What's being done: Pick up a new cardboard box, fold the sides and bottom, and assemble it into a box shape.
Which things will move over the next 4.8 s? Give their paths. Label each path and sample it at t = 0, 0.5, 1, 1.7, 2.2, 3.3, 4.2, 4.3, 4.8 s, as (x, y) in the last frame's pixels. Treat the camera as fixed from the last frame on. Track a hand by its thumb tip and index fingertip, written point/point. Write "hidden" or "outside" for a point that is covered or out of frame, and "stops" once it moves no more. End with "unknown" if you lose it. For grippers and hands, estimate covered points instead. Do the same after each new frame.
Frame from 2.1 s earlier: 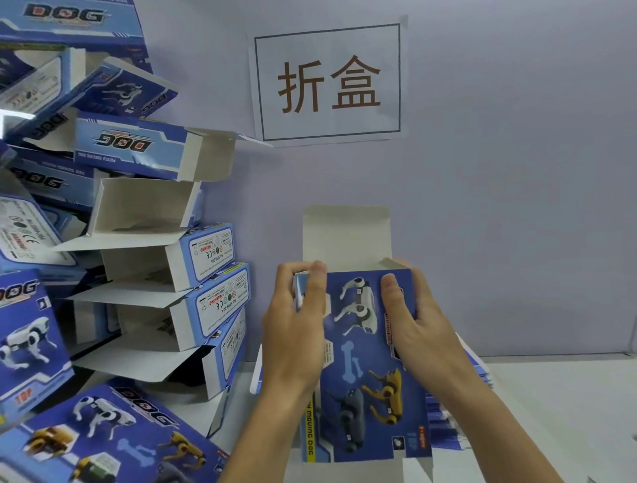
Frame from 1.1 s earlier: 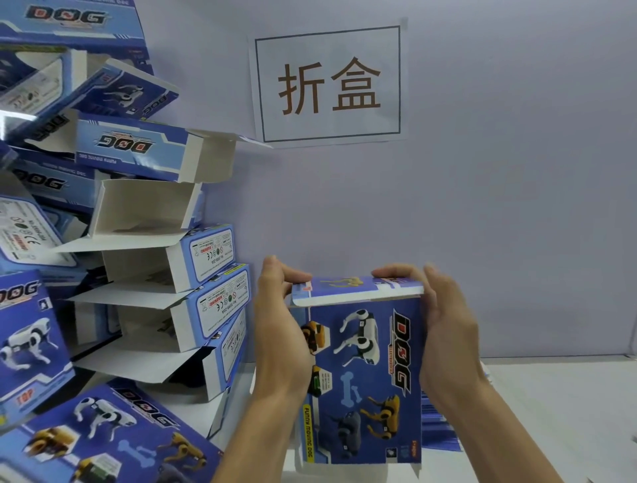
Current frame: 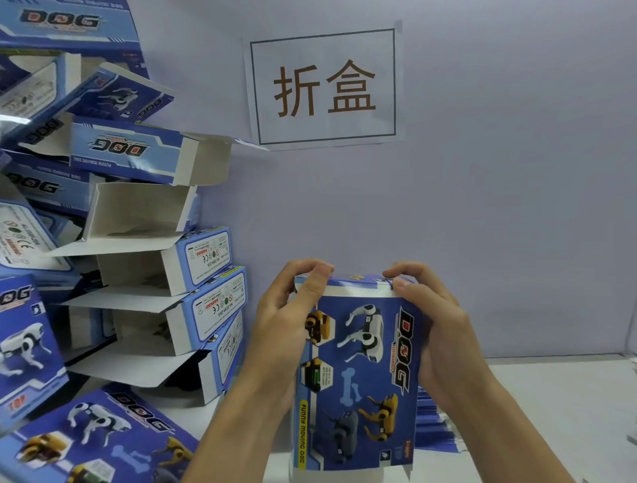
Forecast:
blue robot dog cardboard box: (358, 373) (365, 374) (359, 373) (350, 353) (346, 255) (346, 407) (362, 428) (365, 432) (359, 434)
left hand: (326, 272)/(334, 275) (331, 271)/(345, 281) (334, 291)/(334, 288) (306, 276)/(288, 251) (279, 271)/(272, 279) (298, 263)/(312, 281) (309, 327)/(317, 330) (314, 329)/(320, 334) (306, 323)/(298, 347)
right hand: (396, 286)/(388, 285) (405, 292)/(390, 288) (396, 288)/(388, 289) (405, 253)/(401, 230) (377, 281)/(386, 290) (382, 300)/(383, 259) (386, 318)/(376, 311) (398, 317)/(386, 330) (404, 324)/(418, 346)

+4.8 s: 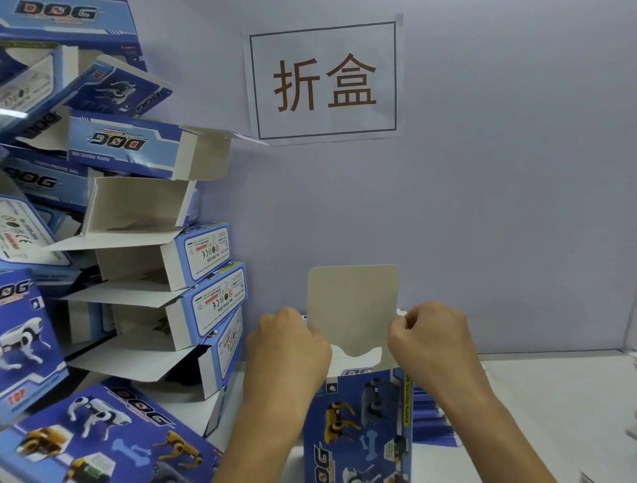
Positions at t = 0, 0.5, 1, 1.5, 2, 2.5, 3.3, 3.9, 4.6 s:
blue robot dog cardboard box: (358, 428) (357, 427) (356, 425) (356, 421) (356, 402) (321, 386) (332, 406) (340, 428) (309, 450)
left hand: (306, 318)/(298, 342) (300, 324)/(305, 352) (298, 343)/(312, 363) (308, 339)/(320, 335) (284, 298)/(311, 317) (318, 304)/(309, 320) (376, 341)/(358, 313) (326, 287)/(330, 266) (299, 284)/(318, 264)
right hand: (404, 319)/(418, 341) (417, 331)/(420, 352) (400, 348)/(391, 360) (405, 324)/(385, 324) (379, 350)/(395, 292) (386, 325)/(361, 304) (407, 289)/(402, 283) (414, 278)/(406, 275) (372, 279)/(367, 262)

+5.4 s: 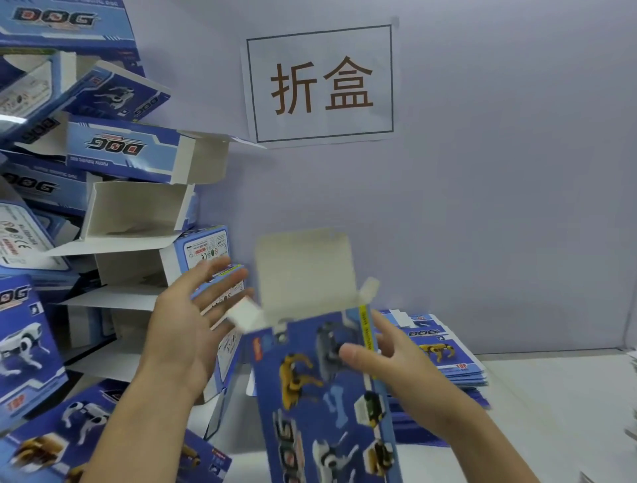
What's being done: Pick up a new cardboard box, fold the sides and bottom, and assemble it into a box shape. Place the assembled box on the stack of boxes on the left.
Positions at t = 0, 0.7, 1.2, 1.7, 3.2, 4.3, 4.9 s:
blue robot dog cardboard box: (323, 398) (347, 359) (380, 340) (344, 308) outside stops
blue robot dog cardboard box: (413, 344) (413, 344) (413, 344) (413, 344) (413, 344) (336, 349) (337, 298)
left hand: (214, 260)/(236, 261) (311, 288)/(313, 286) (374, 341)/(355, 318) (320, 304)/(330, 306) (368, 395)/(352, 347) (343, 365)/(346, 353) (383, 348)/(383, 340)
right hand: (338, 355)/(341, 301) (374, 301)/(363, 290) (420, 278)/(395, 292) (370, 318)/(365, 310) (401, 366)/(380, 361) (430, 354)/(412, 352) (399, 318)/(377, 331)

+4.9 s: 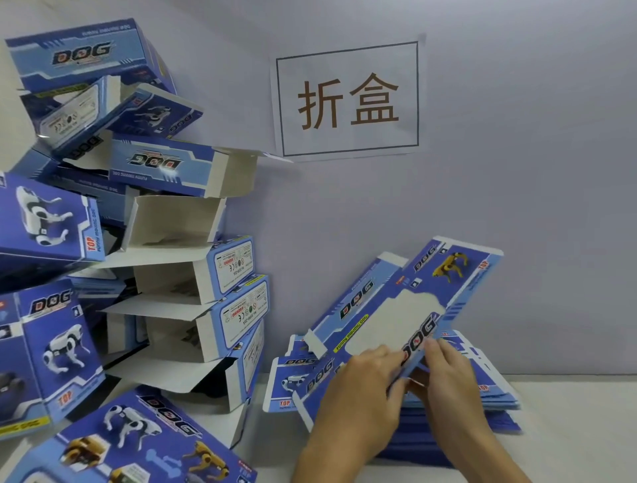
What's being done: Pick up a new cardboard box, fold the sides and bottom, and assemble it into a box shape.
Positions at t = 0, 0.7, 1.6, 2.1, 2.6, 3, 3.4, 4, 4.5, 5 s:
blue robot dog cardboard box: (390, 324) (393, 337) (396, 363) (361, 327) (376, 340) (366, 349) (394, 362) (365, 382) (375, 389) (390, 394)
left hand: (411, 366)/(410, 358) (331, 310)/(329, 306) (392, 343)/(375, 324) (379, 294)/(332, 292) (360, 304)/(326, 297) (364, 319)/(333, 305) (399, 333)/(355, 309) (371, 306)/(316, 262) (382, 315)/(345, 294) (328, 277)/(345, 298)
right hand: (426, 335)/(404, 347) (443, 322)/(423, 310) (430, 330)/(394, 328) (392, 309)/(379, 287) (384, 342)/(381, 317) (378, 348)/(392, 303) (417, 313)/(415, 297) (382, 325)/(404, 283) (389, 315)/(399, 283) (419, 280)/(395, 284)

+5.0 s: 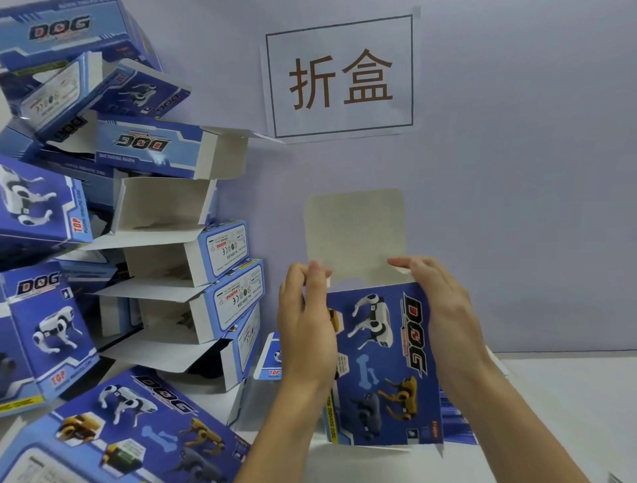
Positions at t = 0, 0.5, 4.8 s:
blue robot dog cardboard box: (378, 364) (378, 371) (420, 399)
left hand: (319, 255)/(337, 277) (321, 270)/(317, 230) (309, 296)/(297, 286)
right hand: (410, 256)/(387, 262) (403, 275)/(399, 242) (371, 313)/(369, 320)

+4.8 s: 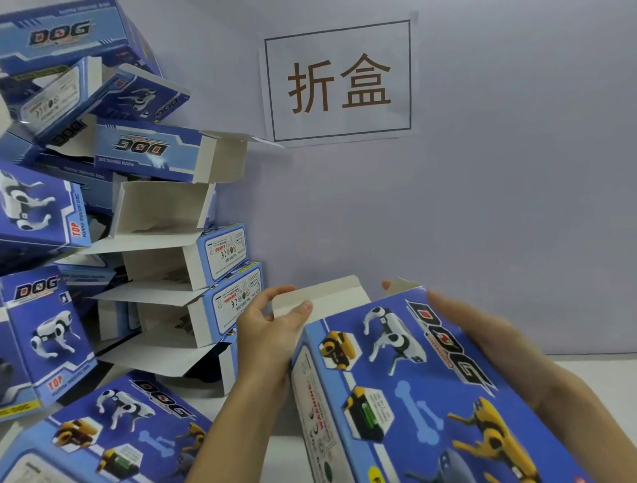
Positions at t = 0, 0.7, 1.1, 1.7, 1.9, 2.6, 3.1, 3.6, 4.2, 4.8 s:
blue robot dog cardboard box: (418, 403) (377, 359) (388, 365) (379, 385) (374, 389) (370, 388) (367, 380) (367, 382) (364, 380) (364, 375)
left hand: (307, 299)/(295, 290) (346, 267)/(331, 236) (372, 290)/(352, 268) (311, 292)/(316, 297) (320, 294)/(321, 282) (310, 294)/(329, 286) (330, 278)/(333, 287) (335, 286)/(346, 289) (355, 302)/(348, 288) (354, 298)/(347, 284)
right hand: (369, 317)/(367, 325) (418, 279)/(400, 258) (409, 282)/(404, 261) (403, 274)/(382, 290) (404, 291)/(403, 285) (398, 290)/(392, 284) (403, 293)/(384, 287) (390, 296)/(392, 290) (399, 310)/(398, 295) (400, 298)/(397, 290)

